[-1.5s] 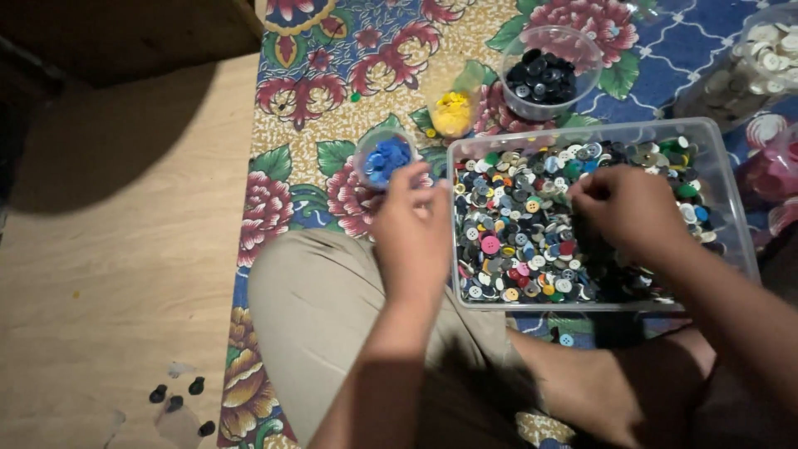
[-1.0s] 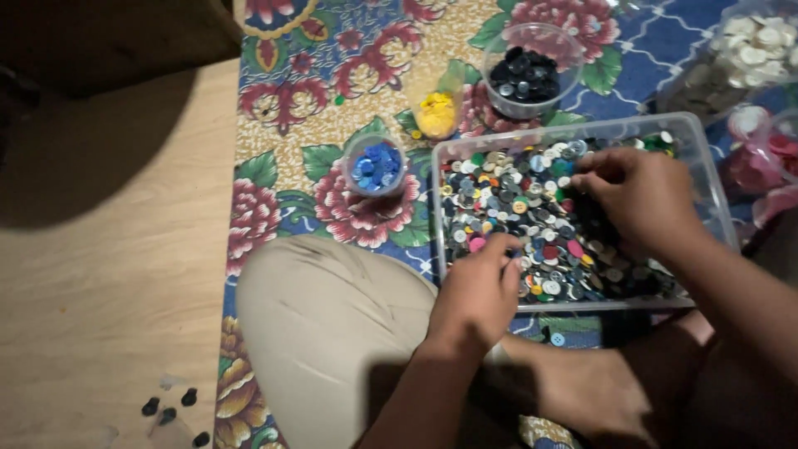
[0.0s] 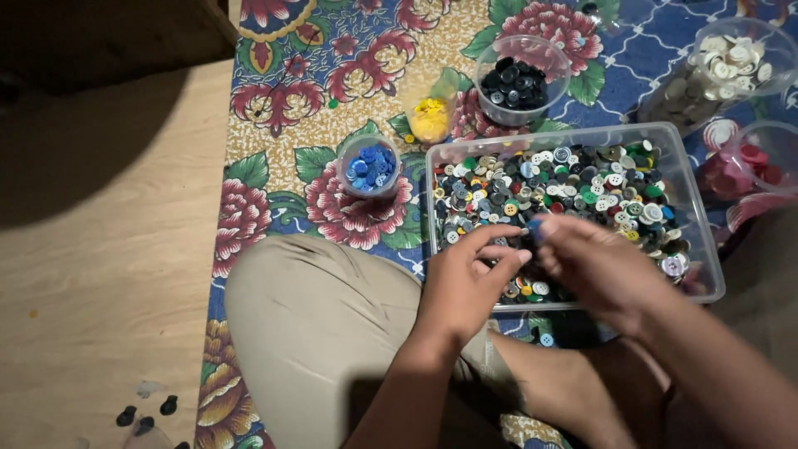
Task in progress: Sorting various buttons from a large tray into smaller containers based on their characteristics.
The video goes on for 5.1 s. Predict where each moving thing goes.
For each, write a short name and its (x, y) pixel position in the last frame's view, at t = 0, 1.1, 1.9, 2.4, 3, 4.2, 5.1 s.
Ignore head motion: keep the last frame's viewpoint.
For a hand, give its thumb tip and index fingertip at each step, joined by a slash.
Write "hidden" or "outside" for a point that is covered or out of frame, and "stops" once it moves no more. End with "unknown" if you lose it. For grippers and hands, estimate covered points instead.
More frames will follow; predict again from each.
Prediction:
bright blue button: hidden hidden (600, 233) (588, 216) (590, 219) (380, 139) hidden
left hand: (518, 264)/(519, 234) (395, 184)/(388, 173) (463, 230)/(445, 209) (479, 240)/(462, 216) (584, 245)/(577, 211) (378, 153)/(375, 144) (500, 256)/(503, 244)
right hand: (553, 230)/(535, 225) (650, 252)/(655, 227) (610, 246)/(609, 230) (604, 231)/(606, 220) (593, 236)/(582, 241) (651, 228)/(657, 214) (564, 253)/(552, 240)

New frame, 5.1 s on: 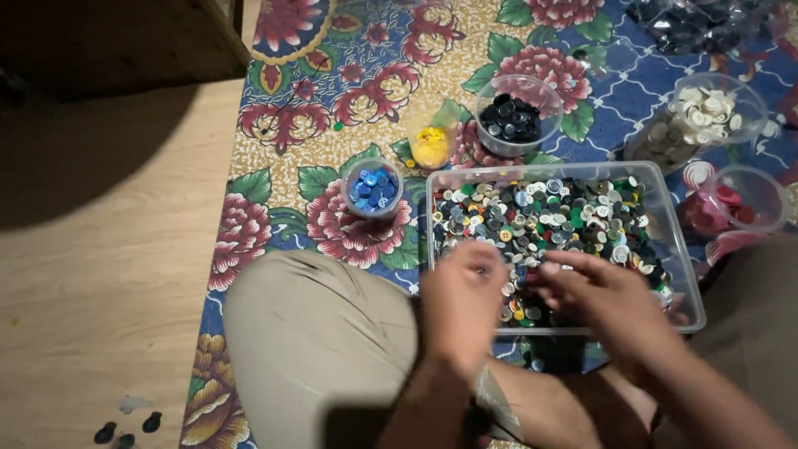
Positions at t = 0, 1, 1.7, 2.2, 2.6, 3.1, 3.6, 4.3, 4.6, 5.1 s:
small dark button: hidden hidden hidden (546, 257) (504, 273) (443, 247) hidden hidden hidden hidden
small dark button: hidden hidden hidden hidden hidden hidden (568, 263) (511, 268) hidden hidden
left hand: (497, 271)/(500, 261) (488, 289)/(488, 262) (488, 291)/(488, 268) (488, 292)/(490, 271) (504, 287)/(504, 274) (462, 247)/(460, 235) (356, 187)/(351, 177) (501, 283)/(508, 270) (430, 237)/(433, 218) (389, 203)/(374, 174)
right hand: (556, 272)/(544, 260) (555, 288)/(549, 274) (574, 272)/(559, 264) (553, 268)/(557, 257) (517, 282)/(509, 280) (578, 291)/(572, 271) (581, 274)/(575, 265) (524, 280)/(512, 263) (576, 278)/(579, 265) (575, 267)/(569, 249)

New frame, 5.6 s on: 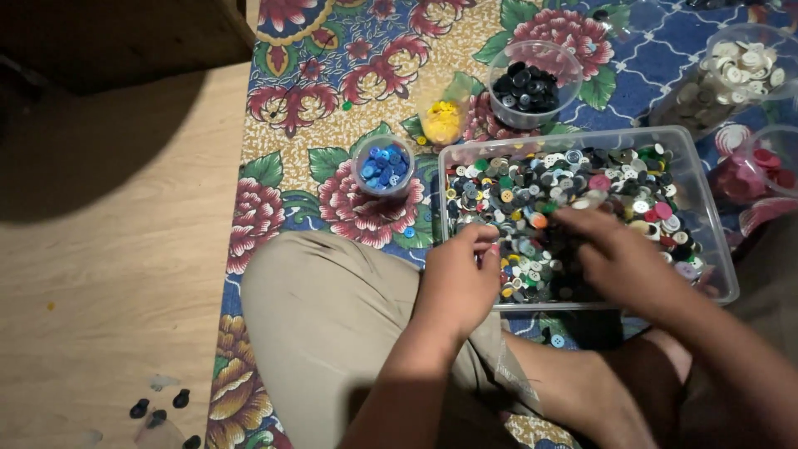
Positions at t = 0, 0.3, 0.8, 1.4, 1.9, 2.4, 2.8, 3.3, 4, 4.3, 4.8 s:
small blue button: hidden hidden hidden hidden hidden (593, 238) (599, 233) (532, 245) (415, 184) (367, 159) hidden
left hand: (491, 257)/(494, 236) (490, 287)/(494, 287) (521, 268)/(549, 223) (515, 247)/(514, 204) (503, 264)/(514, 217) (496, 275)/(507, 229) (496, 275)/(506, 232) (518, 255)/(524, 241) (361, 179)/(366, 175) (374, 169)/(365, 157) (495, 238)/(485, 229)
right hand: (594, 255)/(558, 214) (624, 307)/(589, 306) (613, 265)/(568, 220) (565, 260)/(544, 207) (636, 256)/(639, 231) (604, 252)/(612, 238) (610, 242)/(613, 234) (547, 256)/(533, 252) (509, 257)/(503, 220) (581, 264)/(569, 230) (575, 258)/(564, 241)

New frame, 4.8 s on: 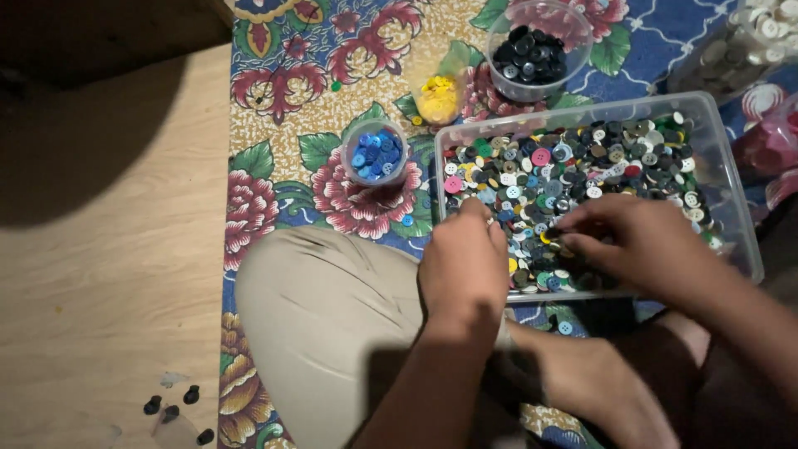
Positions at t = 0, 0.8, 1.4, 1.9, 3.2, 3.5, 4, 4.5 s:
left hand: (492, 231)/(481, 221) (492, 219)/(491, 218) (509, 229)/(507, 235) (554, 260)/(556, 259) (524, 233)/(525, 222) (516, 242)/(530, 224) (440, 219)/(445, 212) (378, 165)/(375, 158)
right hand: (580, 247)/(568, 228) (531, 168)/(528, 155) (542, 218)/(548, 204) (638, 209)/(616, 203) (605, 234)/(588, 223) (639, 230)/(599, 221) (600, 284)/(548, 246) (605, 275)/(558, 268)

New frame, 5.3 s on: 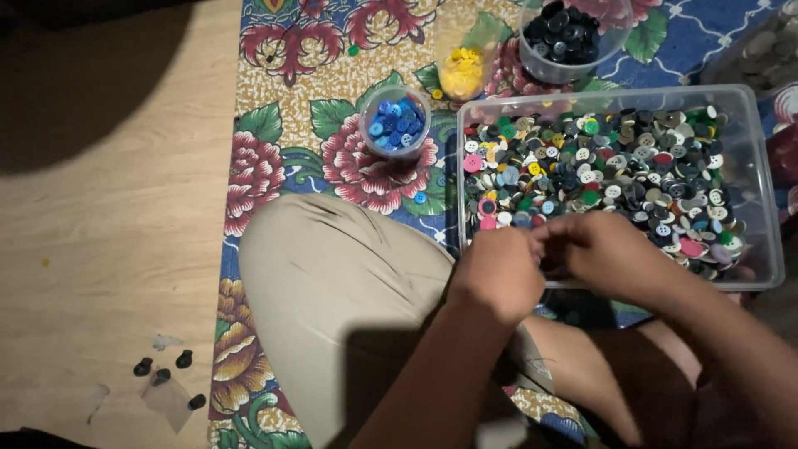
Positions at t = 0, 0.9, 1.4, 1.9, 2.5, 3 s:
navy button: hidden hidden (573, 185) (545, 217) (493, 194) hidden
left hand: (520, 270)/(532, 266) (504, 237)/(509, 214) (570, 219)/(559, 193) (533, 223)/(536, 209) (485, 207)/(492, 207) (442, 172)/(445, 166)
right hand: (563, 261)/(531, 250) (549, 222)/(546, 206) (588, 199)/(568, 214) (563, 225)/(546, 232) (540, 259)/(539, 241) (553, 251)/(553, 236)

